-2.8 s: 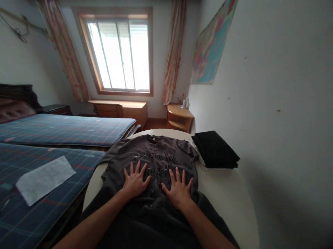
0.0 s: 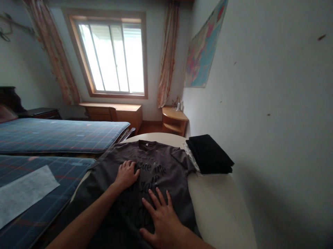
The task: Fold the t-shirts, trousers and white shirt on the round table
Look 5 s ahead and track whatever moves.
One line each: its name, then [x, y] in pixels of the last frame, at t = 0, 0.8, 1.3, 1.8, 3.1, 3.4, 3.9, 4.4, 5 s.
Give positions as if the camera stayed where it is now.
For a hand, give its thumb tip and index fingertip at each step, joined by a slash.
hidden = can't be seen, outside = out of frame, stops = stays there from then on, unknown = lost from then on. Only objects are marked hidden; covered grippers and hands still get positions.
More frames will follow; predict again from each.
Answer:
dark gray printed t-shirt: [142, 196] [146, 188] stops
left hand: [139, 170]/[137, 163] [146, 167]/[144, 159] [151, 173]/[153, 163] [152, 174]/[154, 165] [152, 174]/[154, 164] stops
right hand: [141, 234]/[142, 200] [177, 158]/[175, 153] [180, 161]/[181, 151] [177, 159]/[177, 155] [166, 163]/[167, 164] [168, 173]/[168, 167] [165, 171]/[166, 169] [162, 168]/[165, 167] [163, 169]/[163, 170]

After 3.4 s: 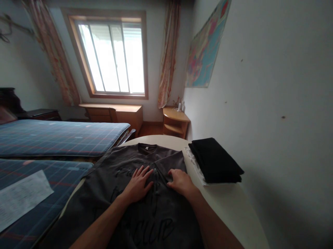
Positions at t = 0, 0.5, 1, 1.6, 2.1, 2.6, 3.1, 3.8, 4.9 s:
dark gray printed t-shirt: [146, 198] [146, 198] [146, 198] [146, 198] [147, 198] [145, 197] [145, 196] [143, 191] [142, 200]
left hand: [151, 183]/[153, 170] [150, 182]/[155, 171] [151, 182]/[155, 170] [151, 183]/[155, 168] [152, 178]/[154, 164] [151, 173]/[154, 167] [152, 173]/[155, 167] [157, 179]/[157, 167] [169, 197]/[174, 185]
right hand: [170, 181]/[169, 175] [166, 179]/[167, 177] [163, 177]/[166, 174] [164, 177]/[164, 178] [161, 179]/[164, 167] [170, 163]/[175, 153] [177, 154]/[178, 148] [172, 152]/[175, 146] [188, 178]/[182, 166]

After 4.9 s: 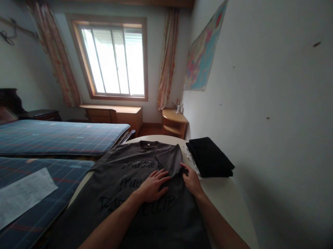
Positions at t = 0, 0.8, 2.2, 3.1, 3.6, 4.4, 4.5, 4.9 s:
dark gray printed t-shirt: [143, 192] [139, 192] [134, 194] [147, 192] [156, 195] [155, 203] stops
left hand: [167, 189]/[172, 178] [158, 170]/[161, 166] [152, 169]/[158, 164] [173, 158]/[176, 156] [179, 177]/[183, 172] [163, 199]/[167, 183] [161, 196]/[164, 182] [161, 197]/[163, 182]
right hand: [185, 173]/[180, 163] [163, 192]/[164, 183] [166, 191]/[169, 193] [184, 190]/[187, 193] [192, 213]/[198, 219] [197, 204]/[201, 207] [197, 205]/[202, 211] [198, 215]/[201, 216]

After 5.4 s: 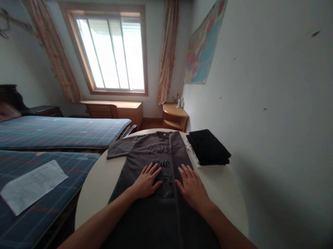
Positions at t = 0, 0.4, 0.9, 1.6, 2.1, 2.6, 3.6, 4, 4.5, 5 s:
dark gray printed t-shirt: [160, 185] [156, 182] [156, 180] [156, 178] [156, 176] [156, 174] [157, 175] [160, 174] [160, 173] [164, 173]
left hand: [161, 181]/[161, 169] [130, 154]/[126, 149] [116, 150]/[117, 145] [137, 159]/[142, 156] [136, 157]/[139, 155] [137, 159]/[141, 157] [134, 151]/[138, 149] [149, 158]/[152, 160] [147, 161]/[152, 161] [157, 167]/[162, 160]
right hand: [176, 180]/[179, 170] [166, 163]/[169, 159] [167, 164]/[167, 160] [166, 165]/[167, 160] [155, 150]/[154, 143] [158, 144]/[156, 144] [146, 149]/[148, 146] [148, 144]/[150, 140] [154, 144]/[152, 137] [161, 143]/[160, 138]

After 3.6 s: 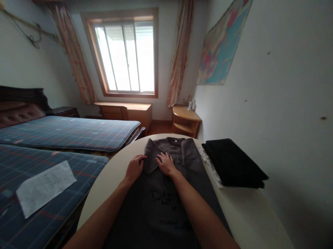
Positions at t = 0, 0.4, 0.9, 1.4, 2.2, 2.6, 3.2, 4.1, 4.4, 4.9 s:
dark gray printed t-shirt: [168, 192] [172, 192] [172, 190] [176, 191] [174, 183] [176, 182] [176, 184] [177, 186] stops
left hand: [143, 161]/[147, 158] [159, 171]/[163, 174] [157, 175]/[163, 174] [169, 184]/[175, 175] [163, 179]/[168, 172] [163, 179]/[168, 172] [163, 179]/[168, 172] [166, 184]/[168, 184] [172, 189]/[177, 188] [173, 203]/[181, 188]
right hand: [156, 159]/[158, 155] [158, 153]/[160, 148] [164, 153]/[163, 144] [173, 152]/[171, 146] [162, 145]/[161, 139] [170, 139]/[170, 138] [172, 145]/[174, 142] [173, 151]/[172, 147] stops

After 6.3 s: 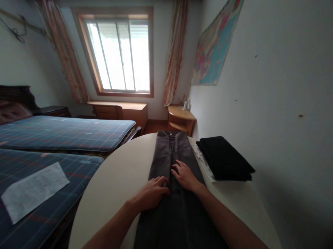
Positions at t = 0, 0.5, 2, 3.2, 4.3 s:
dark gray printed t-shirt: [174, 181] [176, 190] [178, 193] stops
left hand: [161, 192]/[169, 196] [162, 192]/[167, 192] [168, 202]/[177, 197] [174, 215]/[183, 214] [170, 177]/[179, 173]
right hand: [172, 170]/[172, 167] [169, 206]/[166, 200] outside outside [189, 248]/[176, 248]

